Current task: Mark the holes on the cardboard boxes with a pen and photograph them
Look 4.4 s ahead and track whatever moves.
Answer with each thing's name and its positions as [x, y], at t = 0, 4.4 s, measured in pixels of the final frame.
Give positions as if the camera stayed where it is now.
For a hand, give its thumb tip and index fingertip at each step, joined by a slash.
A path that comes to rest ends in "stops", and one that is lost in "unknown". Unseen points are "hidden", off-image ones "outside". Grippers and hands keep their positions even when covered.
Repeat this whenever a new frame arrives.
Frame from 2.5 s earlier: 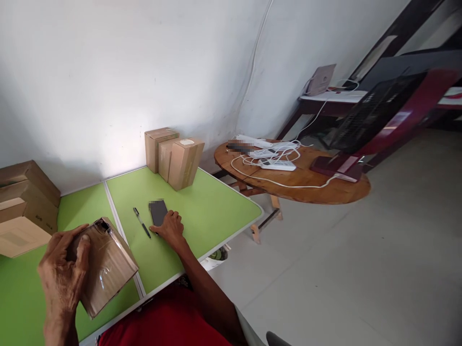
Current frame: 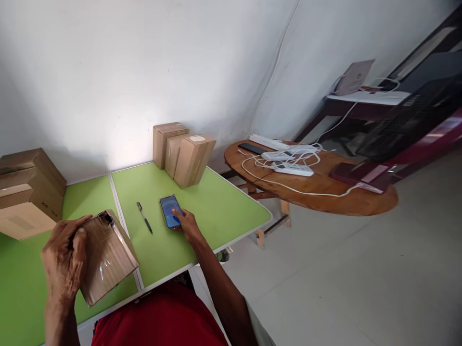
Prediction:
left hand: [79, 229]/[91, 220] [160, 165]/[153, 158]
right hand: [169, 207]/[173, 213] [203, 160]/[196, 157]

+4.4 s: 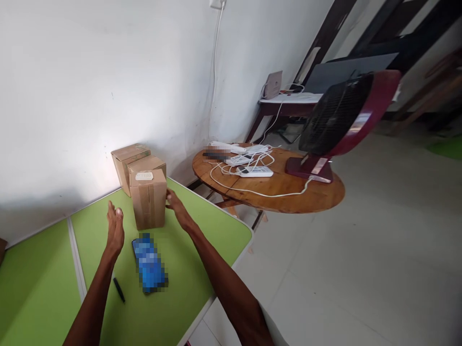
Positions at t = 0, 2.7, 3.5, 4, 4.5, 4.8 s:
long cardboard box with white label: [149, 199] outside outside outside outside outside
left hand: [119, 210]/[113, 198] outside outside outside/[6, 318] outside/[33, 305] outside/[20, 304]
right hand: [167, 193]/[162, 186] outside/[60, 323] outside outside/[47, 255] outside/[51, 301] outside/[43, 312]

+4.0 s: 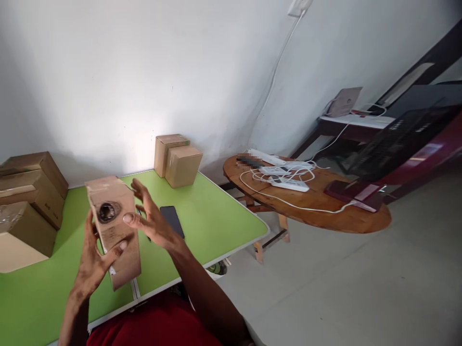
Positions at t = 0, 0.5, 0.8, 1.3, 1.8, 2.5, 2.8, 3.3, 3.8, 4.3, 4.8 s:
long cardboard box with white label: [115, 229] [128, 259] [130, 261] [131, 265] [128, 268] [106, 275] [105, 280] [111, 279] [114, 279] [122, 245] [122, 247]
black and clear pen: [146, 223] [146, 223] [146, 223] [146, 223] [146, 223] [146, 223] [146, 223] [146, 223] [141, 223] [133, 210] [132, 214]
left hand: [123, 240]/[94, 209] [107, 228]/[103, 212] [106, 219]/[96, 208] [110, 220]/[94, 208] [105, 228]/[91, 211] [78, 237]/[75, 223] [78, 240]/[74, 225] [96, 256]/[76, 230] [98, 256]/[85, 231] [115, 230]/[91, 207] [117, 230]/[97, 205]
right hand: [117, 217]/[132, 175] [116, 222]/[116, 211] [114, 221]/[115, 212] [108, 223]/[114, 213] [101, 232]/[108, 207] [134, 211]/[135, 203] [169, 218]/[172, 212] [164, 225]/[178, 220] [144, 232]/[145, 234] [123, 211]/[123, 211] [122, 212]/[122, 213]

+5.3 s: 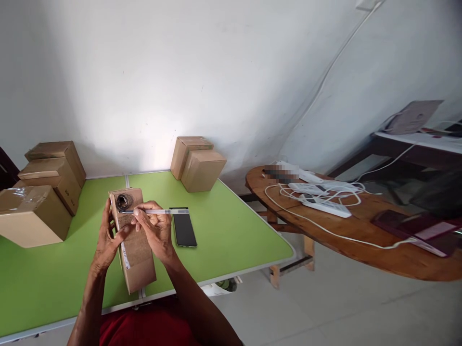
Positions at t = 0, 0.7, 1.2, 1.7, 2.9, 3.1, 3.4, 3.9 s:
long cardboard box with white label: [134, 240] [129, 243] [126, 229] [125, 229] [123, 243] [120, 239] [116, 233] [117, 225]
black and clear pen: [154, 211] [177, 182] [157, 216] [160, 219] stops
smartphone: [184, 229] [184, 229] [184, 229] [179, 223] [111, 207] [110, 208] [133, 205] [184, 210]
left hand: [130, 223]/[110, 197] [115, 223]/[102, 204] [118, 210]/[102, 191] [121, 216]/[98, 197] [111, 228]/[100, 198] unknown
right hand: [133, 210]/[133, 212] [162, 186]/[162, 195] [160, 224]/[157, 224] [175, 233]/[188, 226] [110, 237]/[111, 213] [110, 236]/[110, 214] [125, 229]/[124, 210] [176, 210]/[181, 211]

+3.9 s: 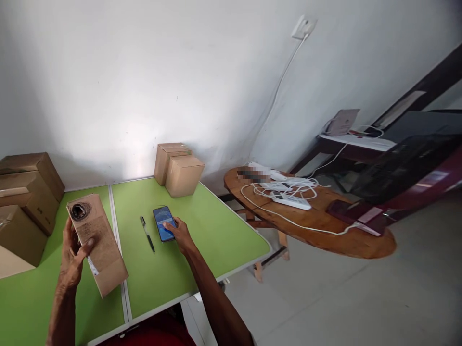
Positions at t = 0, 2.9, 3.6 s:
left hand: [93, 236]/[75, 213] [108, 228]/[88, 208] [164, 167]/[160, 165]
right hand: [160, 221]/[166, 221] [192, 237]/[170, 229] [200, 174]/[194, 172]

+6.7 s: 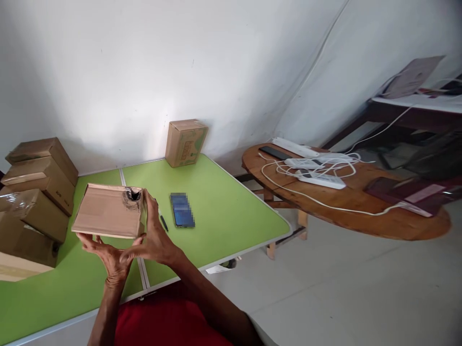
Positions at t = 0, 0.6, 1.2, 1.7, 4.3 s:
small plain cardboard box: [110, 211] [131, 211] [133, 211] [145, 228] [140, 220]
black and clear pen: [163, 222] hidden hidden hidden [154, 201]
left hand: [142, 237]/[77, 232] [111, 229]/[106, 218] [113, 231]/[110, 228] [122, 234]/[121, 236] [131, 218]/[115, 194]
right hand: [117, 255]/[141, 188] [145, 212]/[136, 192] [131, 206]/[125, 193] [124, 199]/[132, 195] [135, 204]/[131, 205]

